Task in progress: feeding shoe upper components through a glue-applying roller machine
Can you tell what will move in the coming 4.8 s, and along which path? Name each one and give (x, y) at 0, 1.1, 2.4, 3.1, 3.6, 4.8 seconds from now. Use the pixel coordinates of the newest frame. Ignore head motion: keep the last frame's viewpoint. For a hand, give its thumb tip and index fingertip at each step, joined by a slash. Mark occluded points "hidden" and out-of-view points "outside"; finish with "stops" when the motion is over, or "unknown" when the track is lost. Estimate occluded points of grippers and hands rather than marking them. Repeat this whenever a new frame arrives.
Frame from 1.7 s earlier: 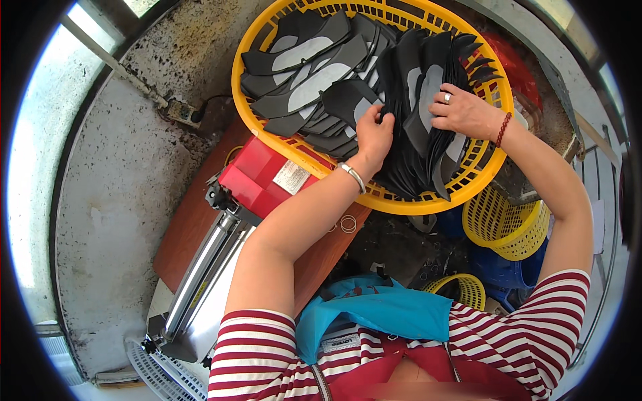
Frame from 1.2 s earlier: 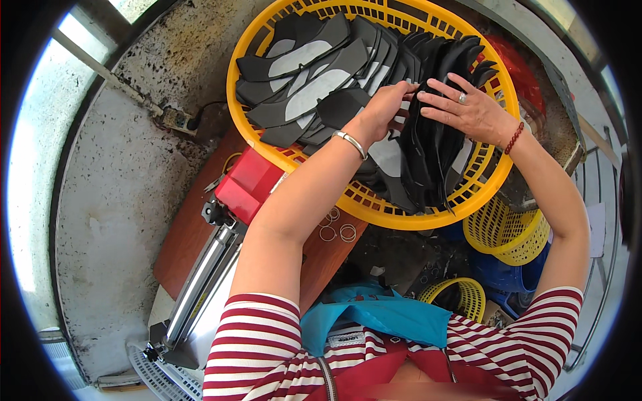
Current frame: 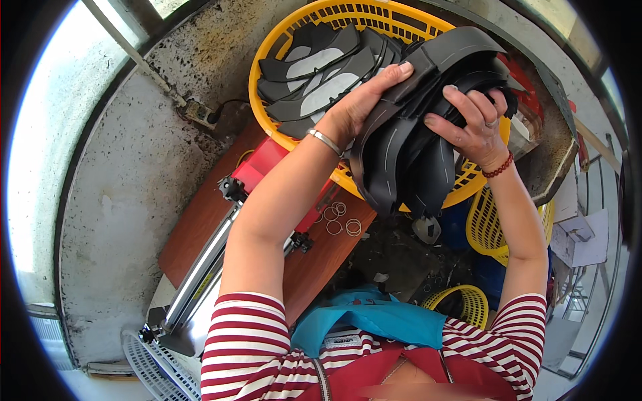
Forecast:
stack of black shoe uppers: (421, 115) (258, 341) (269, 329) (256, 335) (218, 361) (218, 361)
black shoe upper piece: hidden hidden hidden hidden (236, 313) (161, 284)
left hand: (404, 64)/(420, 79) (243, 329)/(258, 305) (268, 338)/(256, 309) (264, 337)/(251, 310) (213, 363)/(216, 357) (131, 272)/(129, 258)
right hand: (441, 117)/(423, 120) (276, 339)/(266, 349) (300, 344)/(287, 343) (281, 342)/(268, 341) (272, 313)/(259, 315) (258, 341)/(246, 343)

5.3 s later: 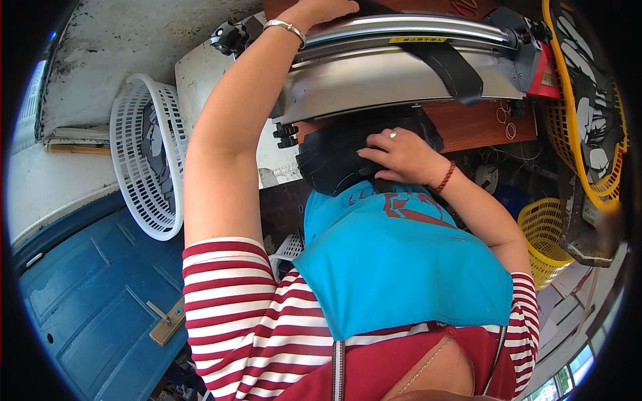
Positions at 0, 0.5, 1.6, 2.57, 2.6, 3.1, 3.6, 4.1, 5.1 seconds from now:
black shoe upper piece: (439, 58) outside hidden hidden hidden hidden hidden hidden hidden
black shoe upper piece: hidden hidden (405, 66) outside outside hidden hidden hidden hidden
black shoe upper piece: hidden hidden hidden (404, 60) (410, 59) (421, 2) hidden hidden hidden
black shoe upper piece: hidden hidden hidden hidden hidden hidden (400, 63) (419, 5) hidden
left hand: (351, 5)/outside outside outside outside (355, 6)/(358, 9) outside (365, 3)/(374, 7) outside outside
right hand: (379, 164)/(367, 150) (453, 136)/(448, 121) (447, 102)/(442, 88) (442, 99)/(440, 86) (437, 92)/(435, 79) (355, 164)/(355, 161) (436, 88)/(432, 75) (363, 159)/(355, 148) (352, 156)/(349, 149)

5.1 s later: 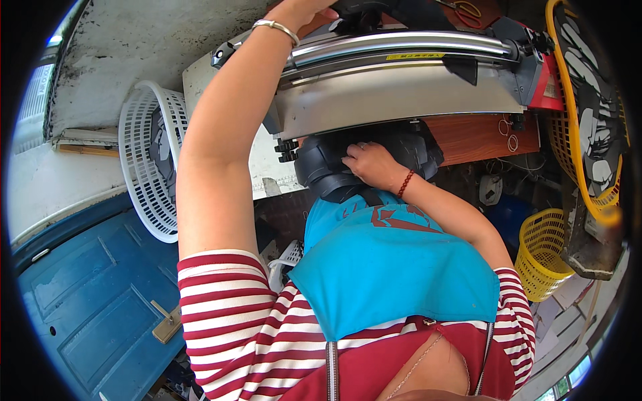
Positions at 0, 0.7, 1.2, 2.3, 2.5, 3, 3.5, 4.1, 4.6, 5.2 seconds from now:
black shoe upper piece: hidden (440, 80) outside hidden hidden hidden hidden hidden hidden hidden
black shoe upper piece: hidden hidden hidden (377, 133) (415, 96) (445, 76) (427, 15) hidden hidden hidden
black shoe upper piece: hidden hidden hidden hidden hidden hidden (389, 106) (437, 35) (414, 6) hidden
black shoe upper piece: hidden hidden hidden hidden hidden hidden hidden hidden (410, 87) (418, 16)
left hand: outside (360, 30)/(354, 27) outside (179, 102)/(169, 91) (312, 38)/(320, 19) (369, 6)/(371, 3) outside outside outside outside
right hand: (353, 169)/(350, 162) (433, 117)/(428, 106) (366, 175)/(362, 167) (444, 152)/(441, 147) (464, 131)/(464, 128) (362, 168)/(361, 154) (446, 154)/(440, 138) (358, 156)/(352, 146) (451, 122)/(446, 110) (363, 161)/(359, 152)

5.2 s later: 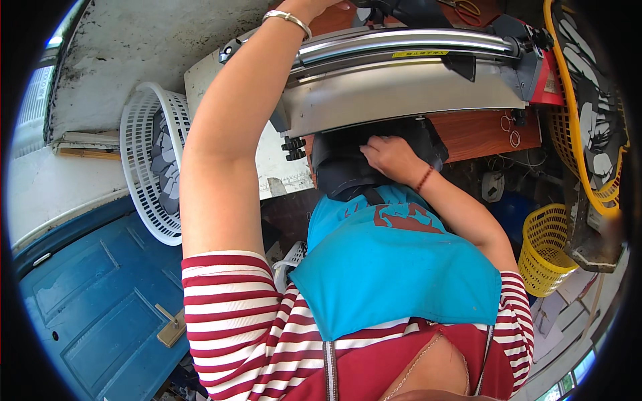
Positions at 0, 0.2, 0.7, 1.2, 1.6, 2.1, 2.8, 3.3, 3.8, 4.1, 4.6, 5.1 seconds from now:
black shoe upper piece: (421, 14) (435, 8) hidden hidden hidden hidden hidden hidden hidden hidden hidden hidden
black shoe upper piece: hidden (374, 131) (453, 75) (435, 11) hidden hidden hidden hidden hidden hidden hidden hidden
black shoe upper piece: hidden hidden hidden (355, 161) (428, 69) (432, 16) hidden hidden hidden hidden hidden hidden
black shoe upper piece: hidden hidden hidden hidden hidden hidden (439, 68) (433, 11) hidden hidden hidden hidden
black shoe upper piece: hidden hidden hidden hidden hidden hidden hidden hidden (364, 155) (424, 97) (467, 74) hidden
left hand: outside outside (375, 20)/(362, 17) outside (376, 27)/(362, 31) outside (385, 24)/(375, 25) outside outside (360, 8)/(368, 9) (373, 8)/(362, 7) outside
right hand: (369, 159)/(364, 150) (433, 161)/(424, 150) (384, 151)/(379, 138) (392, 162)/(383, 150) (435, 102)/(431, 89) (376, 187)/(370, 174) (439, 96)/(432, 84) (386, 137)/(382, 122) (393, 155)/(392, 149) (476, 127)/(476, 121) (391, 182)/(384, 166) (397, 184)/(390, 175)

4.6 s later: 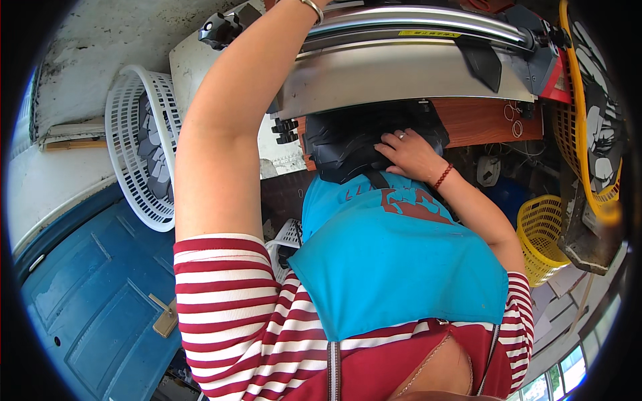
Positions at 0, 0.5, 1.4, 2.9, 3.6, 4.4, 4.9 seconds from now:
black shoe upper piece: hidden (368, 156) (442, 5) hidden hidden hidden hidden
black shoe upper piece: hidden hidden hidden (349, 153) (476, 59) outside hidden
black shoe upper piece: hidden hidden hidden hidden hidden (433, 59) outside
left hand: outside outside outside (153, 44)/(146, 29) outside outside/(383, 3) outside
right hand: (388, 165)/(381, 148) (394, 168)/(387, 159) (381, 133)/(371, 115) (398, 141)/(393, 136) (389, 127)/(386, 115) (470, 94)/(472, 90) (388, 123)/(390, 118)

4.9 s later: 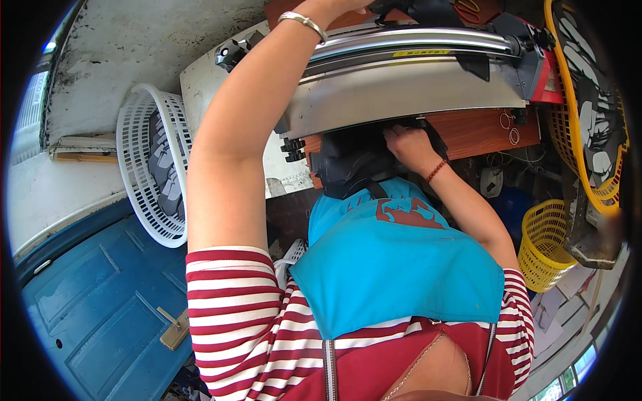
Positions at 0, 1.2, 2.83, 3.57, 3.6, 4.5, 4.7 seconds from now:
black shoe upper piece: hidden hidden (469, 67) outside (358, 0) hidden hidden
black shoe upper piece: hidden hidden hidden (426, 73) (429, 72) (352, 3) (377, 10)
black shoe upper piece: hidden hidden hidden hidden hidden (396, 134) (426, 74)
left hand: outside outside (389, 9)/(376, 6) (381, 15)/(377, 21) (382, 22)/(379, 30) outside (383, 18)/(369, 23)
right hand: (389, 141)/(391, 135) (400, 161)/(396, 153) (386, 170)/(381, 157) (453, 112)/(451, 100) (446, 100)/(444, 89) (453, 164)/(448, 153) (456, 104)/(454, 92)

